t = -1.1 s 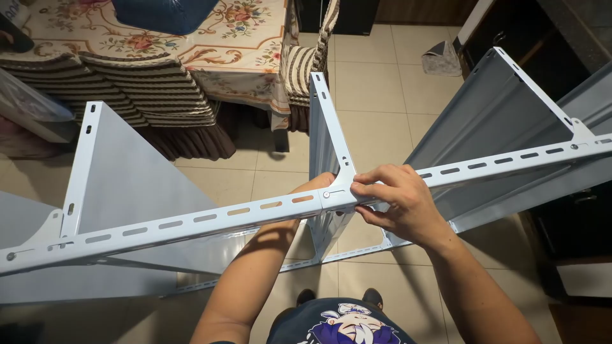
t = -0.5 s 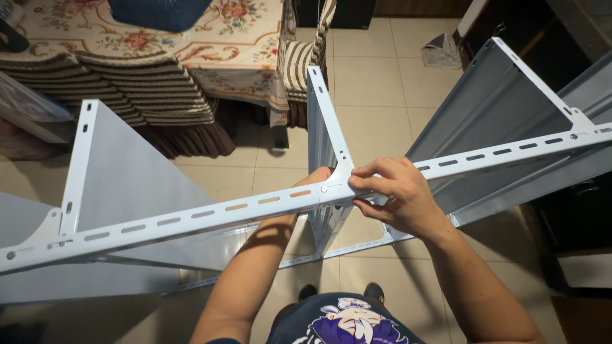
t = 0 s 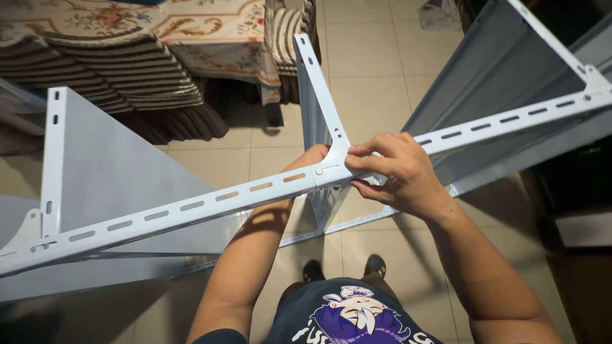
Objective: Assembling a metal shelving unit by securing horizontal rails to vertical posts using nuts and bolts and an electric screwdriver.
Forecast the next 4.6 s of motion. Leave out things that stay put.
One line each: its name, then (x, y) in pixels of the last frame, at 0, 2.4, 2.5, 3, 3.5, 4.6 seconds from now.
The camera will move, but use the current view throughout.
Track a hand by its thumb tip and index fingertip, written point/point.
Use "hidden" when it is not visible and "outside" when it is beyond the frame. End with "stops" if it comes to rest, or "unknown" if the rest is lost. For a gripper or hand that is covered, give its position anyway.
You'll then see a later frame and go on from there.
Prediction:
left hand: (342, 165)/(343, 167) (350, 271)/(353, 266) (367, 262)/(371, 258) (439, 234)/(443, 236) (431, 220)/(433, 223) (430, 223)/(428, 221)

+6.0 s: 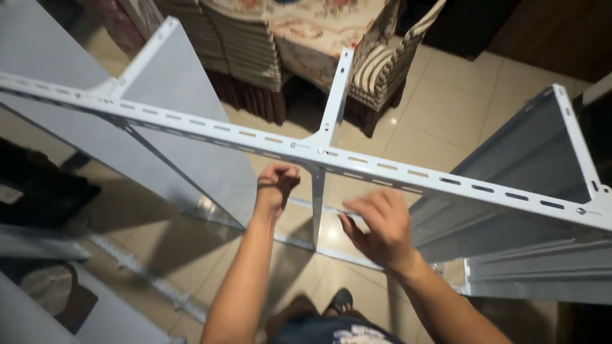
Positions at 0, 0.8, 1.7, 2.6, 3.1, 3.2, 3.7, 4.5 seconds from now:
left hand: (292, 172)/(287, 169) (318, 146)/(327, 144) (315, 148)/(328, 148) (311, 138)/(324, 143) (313, 137)/(328, 142) (316, 138)/(327, 143) (311, 136)/(329, 143) (310, 132)/(321, 136)
right hand: (340, 217)/(346, 208) (304, 147)/(312, 127) stops

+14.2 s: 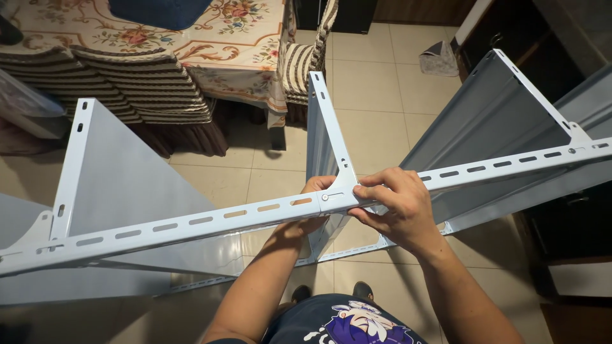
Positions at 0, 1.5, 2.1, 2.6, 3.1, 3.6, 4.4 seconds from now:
right hand: (351, 214)/(357, 191) (359, 201)/(352, 174) (346, 181)/(345, 137) (347, 206)/(336, 147) (348, 188)/(333, 145) stops

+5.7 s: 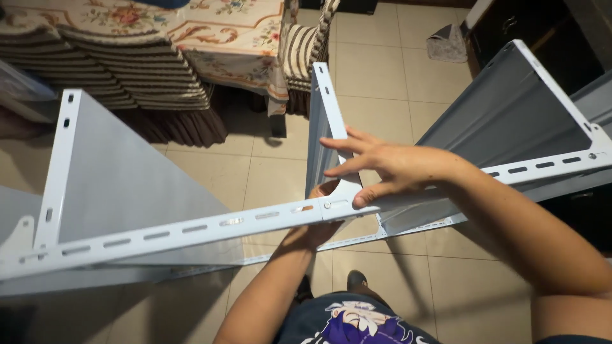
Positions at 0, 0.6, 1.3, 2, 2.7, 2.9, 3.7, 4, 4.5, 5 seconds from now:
left hand: (350, 194)/(357, 188) (345, 189)/(350, 188) (342, 193)/(355, 189) (339, 189)/(347, 189) (331, 201)/(341, 194) (305, 202)/(332, 190) (337, 238)/(341, 247) (447, 259)/(446, 267) (430, 242)/(430, 247) (458, 228)/(452, 220)
right hand: (359, 211)/(327, 178) (365, 211)/(362, 170) (361, 216)/(361, 196) (361, 216)/(359, 193) (359, 215)/(357, 194) (358, 214)/(358, 194) (482, 246)/(488, 227) (505, 258)/(502, 250) (444, 248)/(445, 246) (419, 228)/(422, 229)

